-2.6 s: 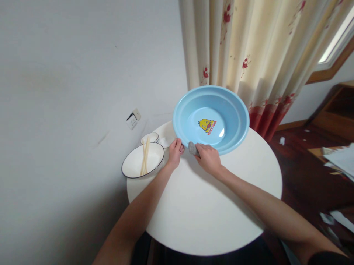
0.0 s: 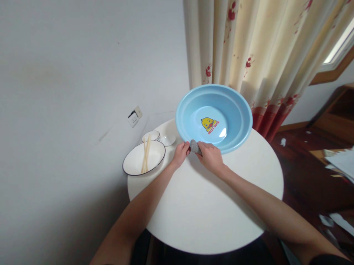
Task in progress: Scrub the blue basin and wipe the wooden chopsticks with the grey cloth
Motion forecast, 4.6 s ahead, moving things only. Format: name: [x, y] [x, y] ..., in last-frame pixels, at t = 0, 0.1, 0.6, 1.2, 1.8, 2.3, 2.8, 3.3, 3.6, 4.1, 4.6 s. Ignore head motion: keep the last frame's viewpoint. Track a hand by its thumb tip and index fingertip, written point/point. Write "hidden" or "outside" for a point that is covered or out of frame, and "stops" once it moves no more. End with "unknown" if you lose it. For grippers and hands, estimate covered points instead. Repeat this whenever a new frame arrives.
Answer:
left hand: [189, 141]/[188, 150] [189, 140]/[187, 150] [184, 137]/[183, 148] [189, 140]/[187, 150] [183, 136]/[181, 146] [185, 139]/[183, 145] [185, 139]/[183, 146] [188, 140]/[186, 148] [181, 135]/[180, 144] [188, 140]/[187, 149] [187, 139]/[185, 148]

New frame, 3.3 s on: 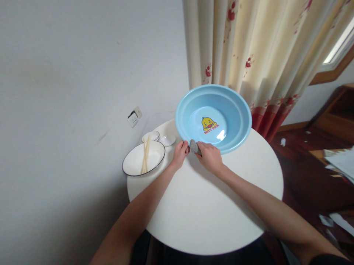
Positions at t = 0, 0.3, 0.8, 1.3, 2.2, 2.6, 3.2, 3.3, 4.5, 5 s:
blue plastic basin: [213, 119] [211, 120] [214, 119] [213, 120] [213, 120] [212, 120] [211, 120] [211, 120] [219, 126] [223, 118]
grey cloth: [194, 147] [194, 148] [195, 147] [195, 147] [195, 147] [196, 147] [205, 149] [208, 149] [224, 142] [230, 129]
left hand: [188, 140]/[186, 148] [181, 136]/[180, 144] [188, 140]/[187, 149] [187, 139]/[185, 149] [190, 140]/[188, 149] [187, 139]/[185, 148] [183, 136]/[183, 147] [182, 136]/[182, 147] [186, 135]/[194, 144] [184, 138]/[191, 146]
right hand: [197, 153]/[197, 147] [197, 154]/[197, 150] [197, 152]/[197, 147] [197, 152]/[197, 148] [198, 152]/[198, 147] [198, 153]/[199, 149] [208, 156]/[206, 150] [211, 156]/[208, 150] [228, 146]/[228, 145] [233, 133]/[233, 132]

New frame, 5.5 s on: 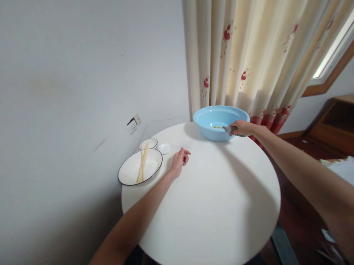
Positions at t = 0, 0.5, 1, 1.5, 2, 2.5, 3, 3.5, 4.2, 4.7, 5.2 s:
grey cloth: [230, 130] [231, 132] [228, 132] [215, 135] [194, 154] [195, 161] [197, 160] [199, 157] [197, 159] [196, 163] [196, 163]
left hand: [184, 146]/[190, 155] [183, 146]/[189, 154] [183, 146]/[189, 154] [187, 148]/[189, 152] [190, 151]/[191, 153] [191, 152]/[191, 153] [191, 153]/[189, 150] [186, 149]/[183, 142] [148, 137]/[149, 138] [144, 156]/[144, 155] [150, 159]/[147, 159]
right hand: [232, 134]/[232, 134] [229, 128]/[226, 126] [229, 130]/[225, 128] [213, 132]/[211, 129] [196, 151]/[195, 148] [198, 155]/[195, 157] [198, 153]/[196, 154] [201, 151]/[200, 152] [199, 153]/[198, 154] [196, 156]/[196, 158] [197, 156]/[197, 158]

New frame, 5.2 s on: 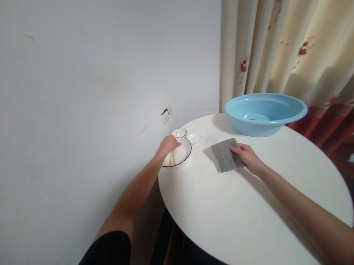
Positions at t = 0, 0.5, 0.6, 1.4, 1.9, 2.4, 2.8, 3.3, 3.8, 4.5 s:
grey cloth: [227, 155] [228, 154] [228, 155] [235, 146] [234, 146] [238, 144] [242, 143] stops
pair of wooden chopsticks: [174, 149] [180, 135] [182, 133] [228, 150] [227, 154] [233, 151] [236, 150] stops
left hand: [180, 145]/[177, 145] [182, 131]/[180, 133] [184, 129]/[182, 130] [232, 147]/[229, 150] [232, 151]/[230, 155] [230, 152]/[227, 155] [229, 163]/[227, 166] [232, 166]/[227, 168] [232, 164]/[231, 169] [232, 164]/[231, 168]
right hand: [228, 147]/[227, 149] [229, 147]/[228, 150] [229, 147]/[228, 150] [238, 139]/[235, 142] [235, 141]/[233, 144] [241, 137]/[241, 141] [244, 135]/[245, 139] [242, 137]/[242, 140] [244, 136]/[244, 140] [245, 136]/[245, 139]

